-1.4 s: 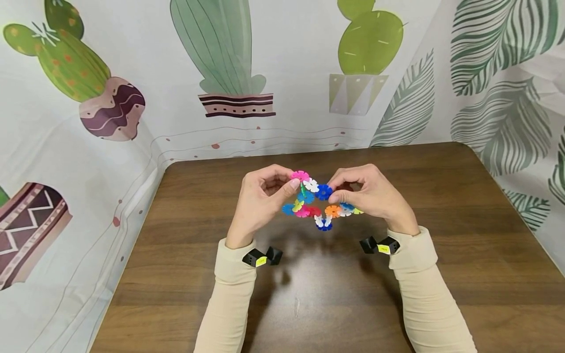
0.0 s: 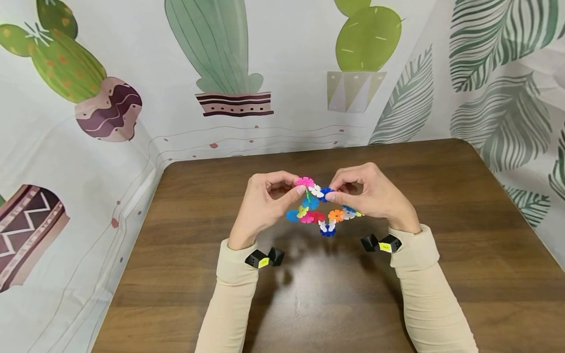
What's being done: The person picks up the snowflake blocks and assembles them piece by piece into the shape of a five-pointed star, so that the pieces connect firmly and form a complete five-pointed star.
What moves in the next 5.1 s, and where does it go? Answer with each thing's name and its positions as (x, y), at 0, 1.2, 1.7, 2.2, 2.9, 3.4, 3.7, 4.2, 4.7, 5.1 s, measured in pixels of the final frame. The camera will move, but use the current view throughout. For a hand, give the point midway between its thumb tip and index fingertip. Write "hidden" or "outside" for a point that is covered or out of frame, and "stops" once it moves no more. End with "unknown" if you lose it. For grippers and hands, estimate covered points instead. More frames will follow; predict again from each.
dark blue snowflake block: (326, 194) (329, 187) (325, 193) (323, 196) (317, 191) (314, 190) stops
pink snowflake block: (344, 188) (344, 188) (344, 188) (344, 188) (344, 188) hidden hidden hidden (342, 176) (337, 171)
left hand: (306, 190) (306, 187) (316, 192) (321, 198) (314, 191) (311, 191) stops
right hand: (331, 202) (337, 194) (333, 199) (331, 201) (356, 194) (355, 173) (350, 182) (350, 190) (343, 174) (339, 169)

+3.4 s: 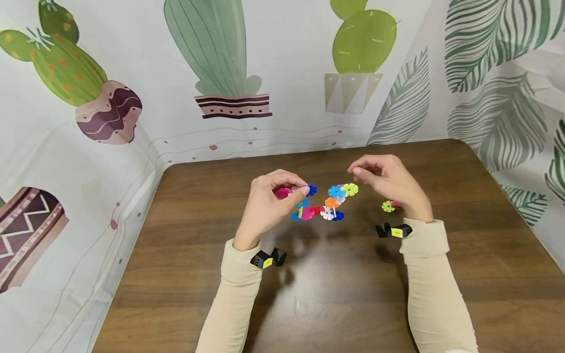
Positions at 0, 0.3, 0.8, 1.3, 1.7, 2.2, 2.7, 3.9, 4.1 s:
pink snowflake block: hidden hidden hidden (340, 176) (335, 171) (321, 188) (322, 195) stops
right hand: (353, 174) (348, 182) (348, 191) (341, 175) (337, 169) (323, 187) (321, 193) (320, 205) (317, 204)

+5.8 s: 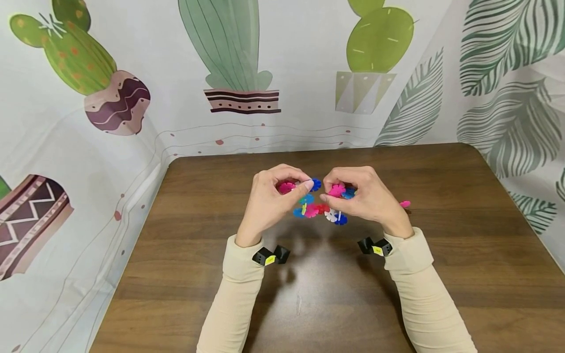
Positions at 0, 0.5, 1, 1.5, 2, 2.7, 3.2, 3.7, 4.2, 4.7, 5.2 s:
pink snowflake block: (337, 189) (338, 189) (341, 187) (336, 190) (336, 189) (338, 191) (333, 177) (334, 179) (333, 179) (336, 183) (341, 189)
joined lime and pink snowflake pair: (404, 205) (404, 205) (404, 205) (404, 205) (404, 205) (401, 209) (398, 185) (393, 165) (387, 167) (379, 161) (355, 175)
right hand: (327, 199) (327, 197) (332, 194) (340, 188) (399, 186) (404, 208) (399, 186) (391, 168) (383, 167) (383, 158) (361, 174)

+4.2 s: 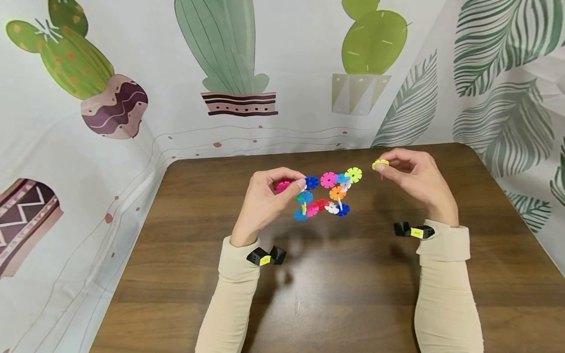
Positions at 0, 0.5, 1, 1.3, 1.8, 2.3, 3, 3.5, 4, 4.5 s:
multicolored snowflake block assembly: (321, 202) (323, 205) (327, 210) (324, 213) (322, 217) (322, 218) (322, 217) (325, 216) (324, 210) (328, 210)
dark blue snowflake block: (311, 182) (314, 185) (319, 189) (319, 193) (321, 197) (323, 201) (322, 202) (323, 201) (319, 190) (318, 189)
pink snowflake block: (328, 179) (332, 184) (336, 189) (339, 195) (339, 200) (339, 204) (339, 206) (344, 208) (340, 192) (341, 187)
joined lime and pink snowflake pair: (380, 167) (371, 160) (345, 174) (333, 181) (330, 183) (329, 186) (328, 188) (331, 188) (318, 174) (319, 172)
left hand: (307, 183) (309, 186) (314, 190) (316, 194) (318, 198) (319, 202) (318, 201) (321, 198) (311, 188) (311, 183)
right hand: (379, 167) (378, 159) (356, 174) (341, 183) (339, 185) (337, 187) (336, 189) (336, 188) (344, 188) (345, 194)

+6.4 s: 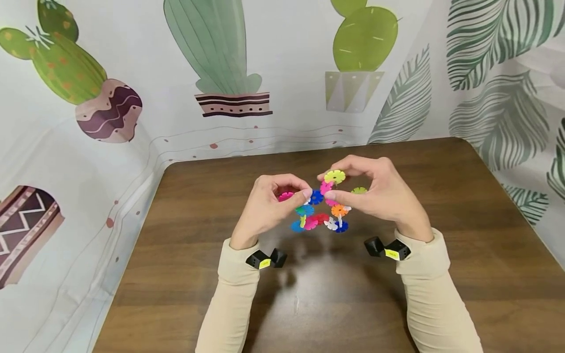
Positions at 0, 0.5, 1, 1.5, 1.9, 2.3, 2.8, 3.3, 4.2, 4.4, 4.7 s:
multicolored snowflake block assembly: (322, 215) (322, 213) (318, 213) (321, 211) (324, 211) (328, 210) (326, 209) stops
dark blue snowflake block: (316, 197) (315, 195) (314, 197) (315, 194) (316, 194) (319, 191) (317, 192) (319, 188) (302, 190) (299, 194) (296, 192)
pink snowflake block: (333, 201) (332, 198) (330, 198) hidden hidden hidden hidden (335, 189) (331, 181) stops
joined lime and pink snowflake pair: (331, 181) (332, 182) (332, 182) (330, 182) (333, 182) (336, 180) (334, 182) (333, 175) (310, 176) (306, 179) (300, 177)
left hand: (311, 194) (311, 193) (309, 194) (310, 191) (313, 191) (314, 188) (313, 187) (312, 184) (316, 175) (319, 183) (313, 184)
right hand: (331, 190) (330, 192) (329, 191) (328, 191) (330, 193) (334, 191) (333, 192) (338, 178) (341, 185) stops

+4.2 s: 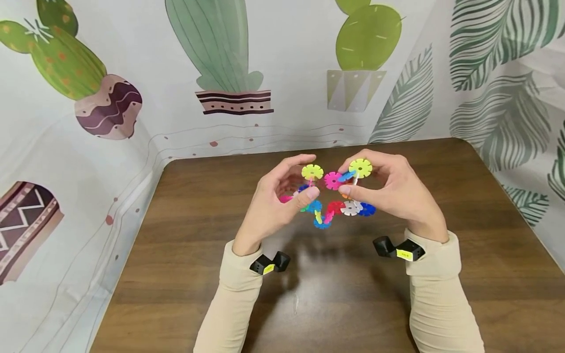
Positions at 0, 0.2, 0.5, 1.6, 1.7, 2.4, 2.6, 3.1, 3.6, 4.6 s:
multicolored snowflake block assembly: (328, 204) (327, 205) (327, 205) (326, 206) (326, 206) (326, 204) (326, 204) (328, 202) (331, 205) (336, 189)
dark blue snowflake block: (304, 189) (301, 193) (297, 191) hidden hidden hidden hidden hidden hidden (318, 174)
pink snowflake block: (333, 180) (329, 183) (330, 183) (326, 183) (326, 183) (326, 182) (326, 182) (326, 179) (331, 178) (344, 160)
joined lime and pink snowflake pair: (312, 176) (308, 179) (302, 176) (298, 177) (297, 177) (298, 176) (298, 177) (298, 178) (303, 181) (318, 155)
left hand: (318, 175) (321, 182) (315, 184) (310, 183) (310, 183) (311, 183) (312, 184) (310, 184) (313, 188) (297, 187)
right hand: (343, 184) (341, 187) (342, 187) (337, 189) (336, 189) (336, 188) (336, 187) (332, 180) (335, 183) (349, 163)

